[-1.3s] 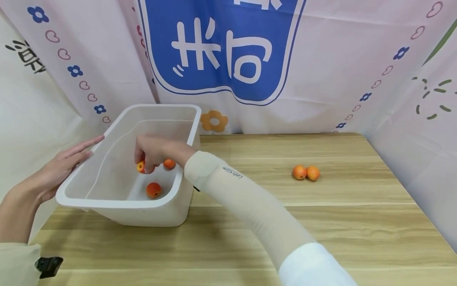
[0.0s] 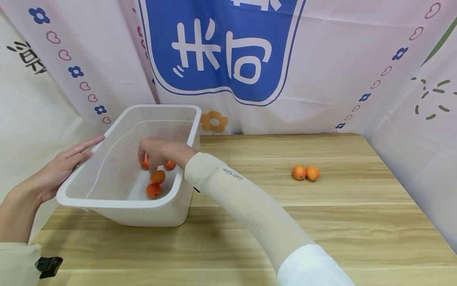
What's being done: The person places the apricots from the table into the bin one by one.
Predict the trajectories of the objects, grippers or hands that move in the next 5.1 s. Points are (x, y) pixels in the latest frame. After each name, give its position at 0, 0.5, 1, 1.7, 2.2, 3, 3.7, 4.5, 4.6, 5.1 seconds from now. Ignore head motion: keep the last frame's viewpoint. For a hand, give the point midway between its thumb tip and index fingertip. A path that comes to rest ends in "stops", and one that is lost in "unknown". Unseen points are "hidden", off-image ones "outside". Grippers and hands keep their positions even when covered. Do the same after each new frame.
red-orange apricot: (299, 172) (299, 172) (299, 172) (299, 172) (299, 172) (296, 171) (287, 172) (271, 165) (269, 164) (261, 163)
right hand: (140, 170) (137, 167) (164, 154) (252, 152) (291, 164) (288, 172) (277, 174) (264, 166) (262, 165) (254, 164)

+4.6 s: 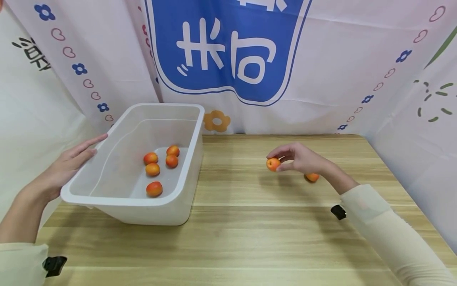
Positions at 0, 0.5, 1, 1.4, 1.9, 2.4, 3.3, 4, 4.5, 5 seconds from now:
red-orange apricot: (273, 164) (265, 163) (253, 153) (242, 148) (222, 144) (212, 139) (175, 140) (152, 151) (146, 155) (144, 166)
right hand: (265, 165) (257, 163) (245, 155) (233, 149) (215, 145) (204, 140) (167, 140) (144, 153) (137, 157) (134, 169)

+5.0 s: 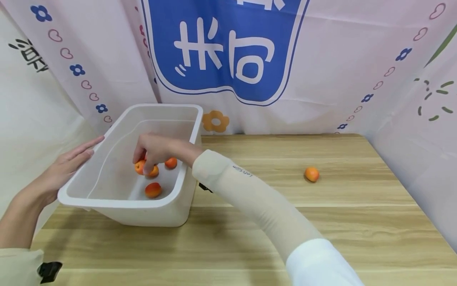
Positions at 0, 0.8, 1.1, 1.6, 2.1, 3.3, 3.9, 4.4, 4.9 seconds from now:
red-orange apricot: (141, 167) (156, 165) (158, 166) (159, 167) (161, 177) stops
right hand: (131, 170) (146, 167) (149, 166) (149, 166) (148, 166) (216, 151) (276, 161) (302, 166) (303, 173)

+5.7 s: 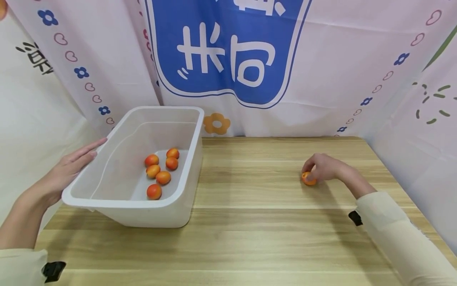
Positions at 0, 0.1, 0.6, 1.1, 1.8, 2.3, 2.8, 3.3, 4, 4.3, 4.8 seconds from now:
orange apricot: (308, 178) (307, 178) (302, 174) (293, 167) (280, 155) (255, 144) (211, 137) (163, 148) (146, 160) (146, 158) (149, 163)
right hand: (298, 178) (297, 178) (289, 174) (284, 167) (271, 155) (247, 143) (204, 137) (154, 148) (137, 160) (137, 160) (140, 163)

